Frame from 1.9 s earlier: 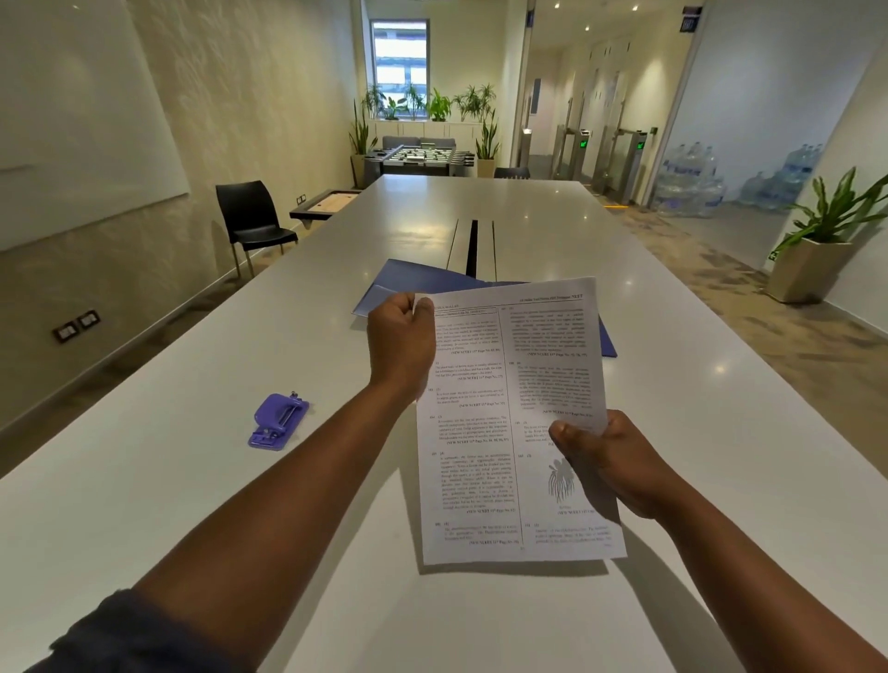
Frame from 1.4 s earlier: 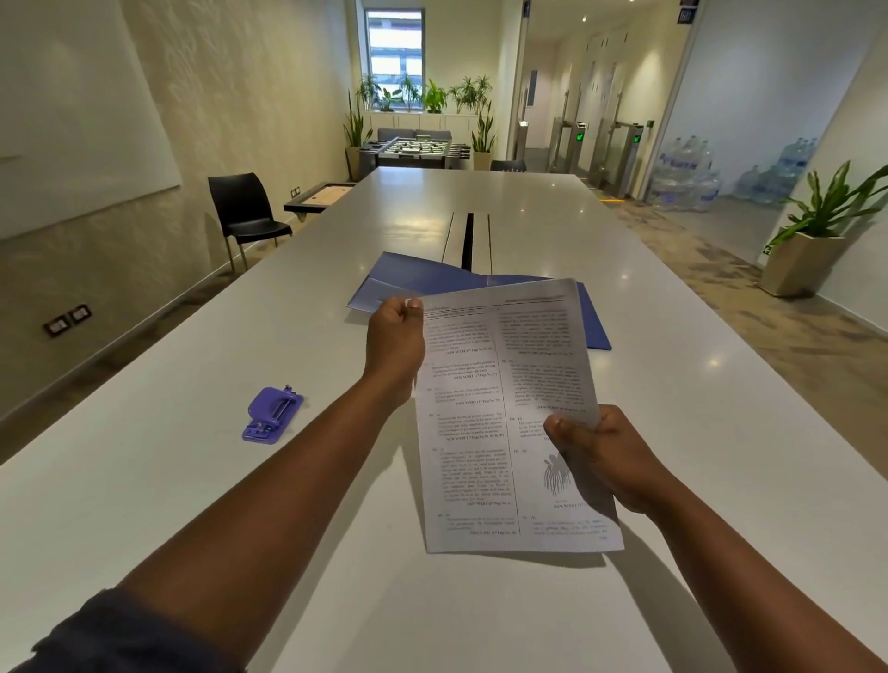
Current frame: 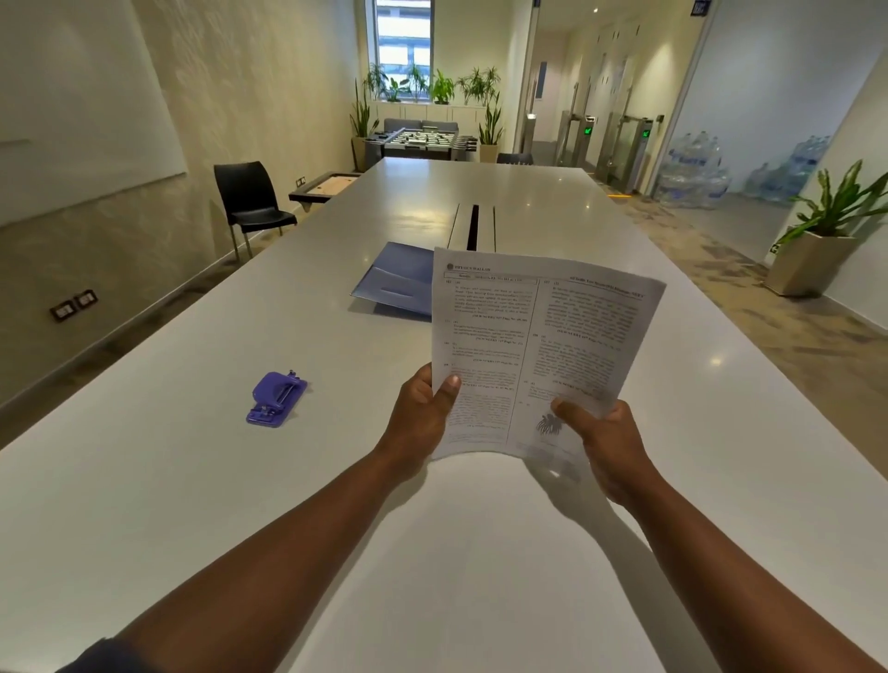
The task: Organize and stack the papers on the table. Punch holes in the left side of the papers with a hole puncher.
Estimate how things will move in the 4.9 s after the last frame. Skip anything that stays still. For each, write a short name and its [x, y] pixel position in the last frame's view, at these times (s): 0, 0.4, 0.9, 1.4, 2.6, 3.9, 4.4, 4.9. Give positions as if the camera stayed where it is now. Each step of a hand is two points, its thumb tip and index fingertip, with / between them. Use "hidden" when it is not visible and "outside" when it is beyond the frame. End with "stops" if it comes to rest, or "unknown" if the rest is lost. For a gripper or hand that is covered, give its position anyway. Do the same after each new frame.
stack of printed white papers: [524, 365] [525, 366] [484, 376] [426, 390] [546, 403] [563, 423] [547, 417] [548, 418]
purple hole punch: [276, 397] [276, 397] [276, 397] [279, 381] [436, 399] [477, 415] stops
left hand: [457, 373]/[466, 363] [460, 379]/[469, 370] [426, 380]/[430, 376] [294, 381]/[288, 378] [429, 373]/[429, 388] [470, 389]/[466, 406] stops
right hand: [554, 403]/[552, 387] [551, 406]/[548, 387] [520, 387]/[512, 384] [457, 401]/[451, 395] [583, 416]/[575, 412] [598, 430]/[591, 427] [581, 422]/[575, 422] [581, 423]/[576, 421]

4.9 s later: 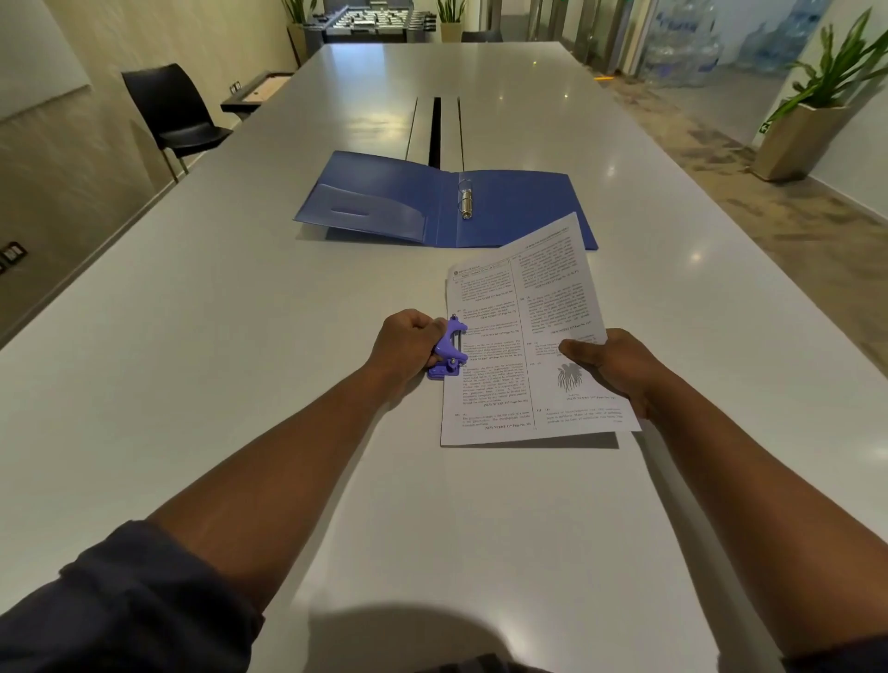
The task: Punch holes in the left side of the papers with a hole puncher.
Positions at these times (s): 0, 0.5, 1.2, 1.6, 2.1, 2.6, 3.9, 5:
left hand: [441, 318]/[436, 335] [441, 319]/[435, 335] [440, 320]/[435, 336] [441, 320]/[436, 336] [440, 320]/[435, 336] [446, 326]/[437, 337] [446, 332]/[416, 345] [447, 335]/[404, 350]

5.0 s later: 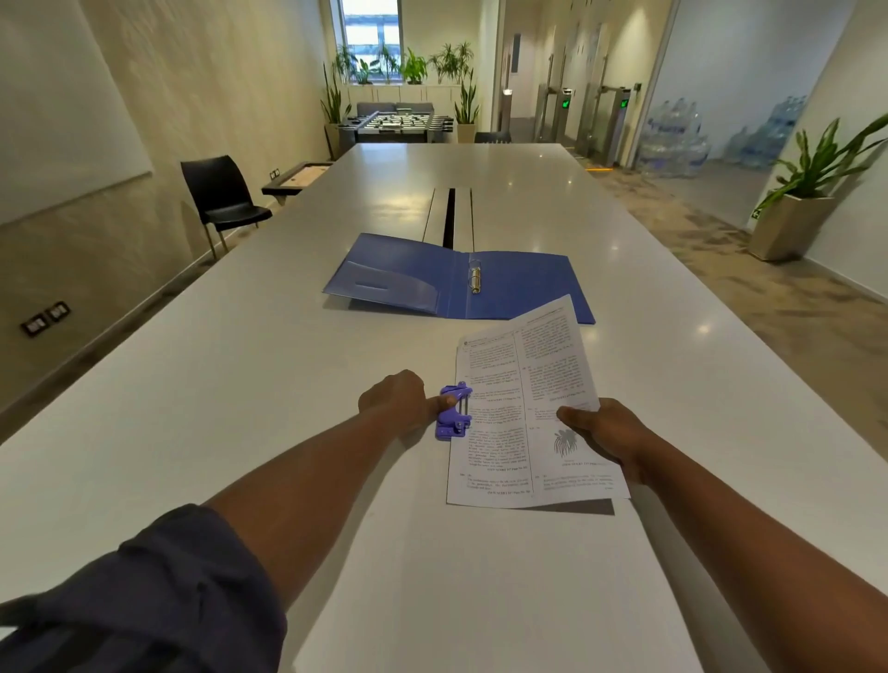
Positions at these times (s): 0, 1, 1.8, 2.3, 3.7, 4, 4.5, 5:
stack of printed white papers: [526, 411] [526, 414] [527, 409] [538, 412] [575, 414] [594, 399] [685, 416] [761, 439]
left hand: [455, 398]/[415, 411] [450, 395]/[420, 418] [458, 393]/[438, 400] [463, 392]/[441, 401] [449, 376]/[442, 371] [524, 367]/[511, 373] [625, 393]/[625, 396] [705, 428]/[708, 427]
right hand: [560, 414]/[554, 413] [560, 412]/[552, 414] [562, 412]/[556, 408] [571, 415]/[566, 413] [615, 423]/[608, 420] [639, 412]/[630, 407] [750, 427]/[734, 415] [850, 442]/[842, 428]

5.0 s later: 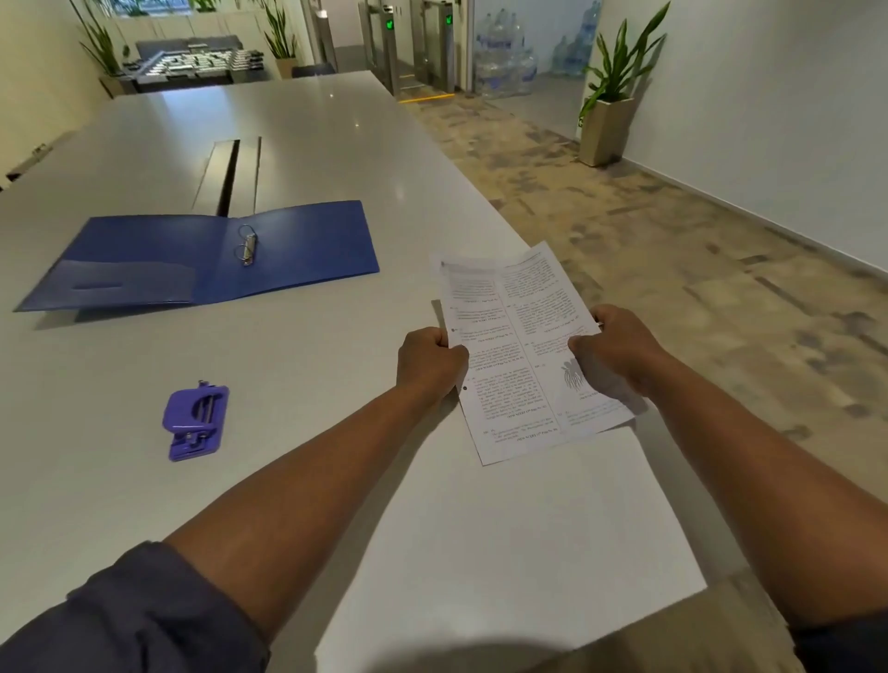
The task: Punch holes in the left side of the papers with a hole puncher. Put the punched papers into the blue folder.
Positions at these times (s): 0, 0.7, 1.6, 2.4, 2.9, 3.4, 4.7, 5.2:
stack of printed white papers: [529, 350] [528, 360] [421, 319] stops
purple hole punch: [197, 420] [197, 420] [197, 420] [193, 422] [22, 462] outside stops
left hand: [460, 360]/[457, 360] [474, 360]/[452, 329] [364, 368]/[372, 347] [179, 418]/[184, 413] outside/[7, 448] outside outside [145, 307]/[144, 313]
right hand: [578, 337]/[574, 325] [570, 348]/[588, 314] [438, 356]/[438, 328] [199, 456]/[212, 378] [19, 498]/[39, 419] outside [25, 432]/[70, 365] [272, 302]/[294, 273]

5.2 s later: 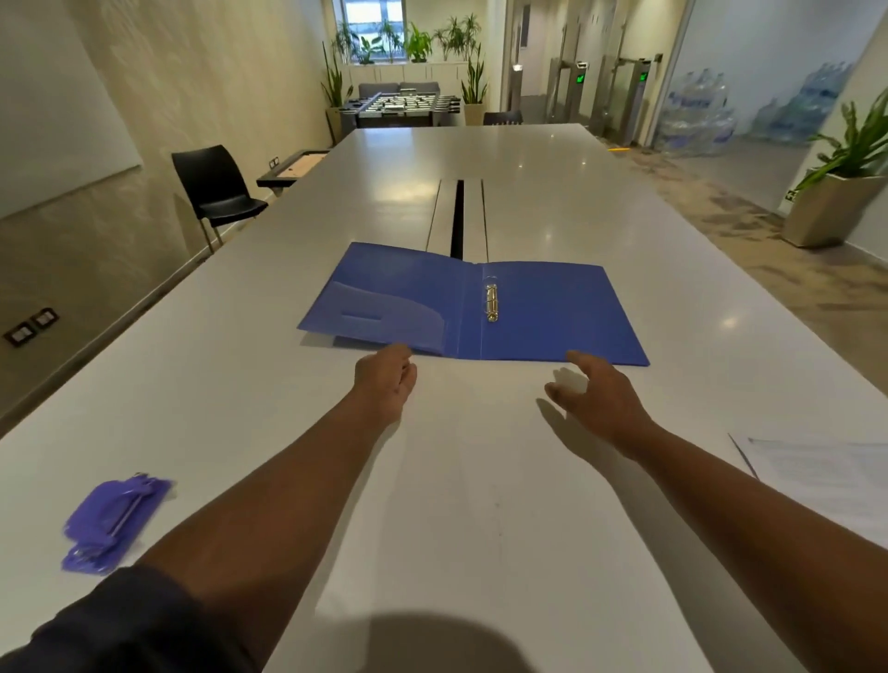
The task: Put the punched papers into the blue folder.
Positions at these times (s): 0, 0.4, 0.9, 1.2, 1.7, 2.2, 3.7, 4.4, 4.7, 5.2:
blue ring folder: [473, 308] [473, 307] [483, 338] [469, 393] [464, 490] [461, 531] [463, 554] stops
right hand: [548, 385]/[569, 353] [557, 363]/[564, 356] [592, 362]/[606, 347] [595, 447]/[595, 419] [612, 607]/[613, 566] [521, 602]/[539, 557] [509, 575]/[523, 595] [520, 573]/[530, 596] [517, 572]/[522, 594] [508, 585]/[521, 584]

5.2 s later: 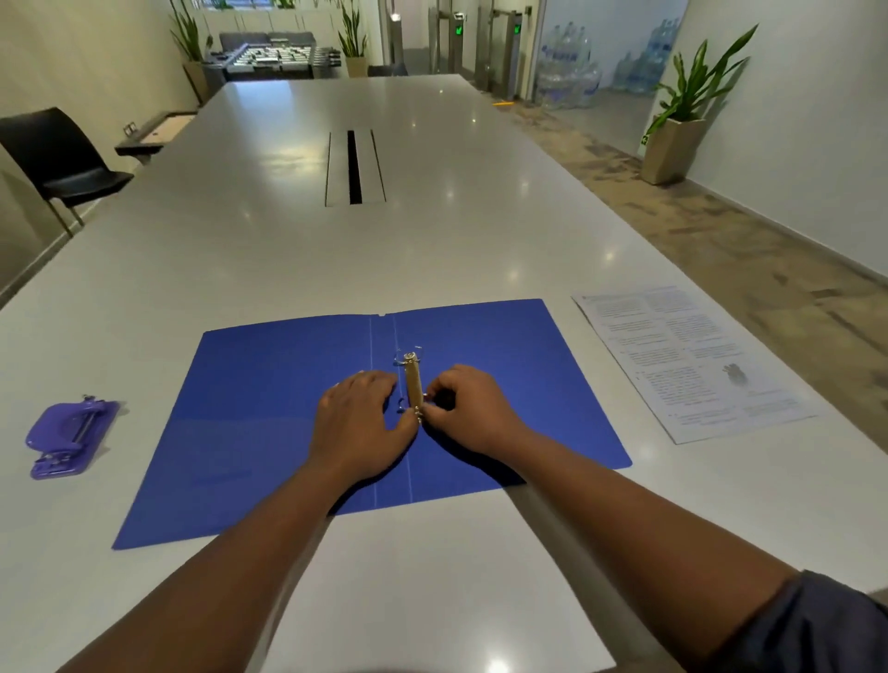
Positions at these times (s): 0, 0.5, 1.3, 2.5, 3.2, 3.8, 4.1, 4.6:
stack of printed white papers: [680, 358] [680, 358] [663, 362] [674, 354] [622, 238] [590, 263] [546, 283] [513, 278]
left hand: [415, 408]/[395, 388] [599, 368]/[581, 327] [671, 397]/[638, 350] [665, 398]/[633, 343] [590, 244]/[595, 235] [552, 267]/[549, 264] [502, 283]/[500, 280] [453, 281]/[458, 281]
right hand: [422, 404]/[432, 404] [600, 354]/[602, 340] [713, 368]/[752, 365] [789, 353]/[763, 352] [707, 308]/[699, 289] [666, 291]/[656, 281] [604, 318]/[600, 302] [579, 274]/[569, 280]

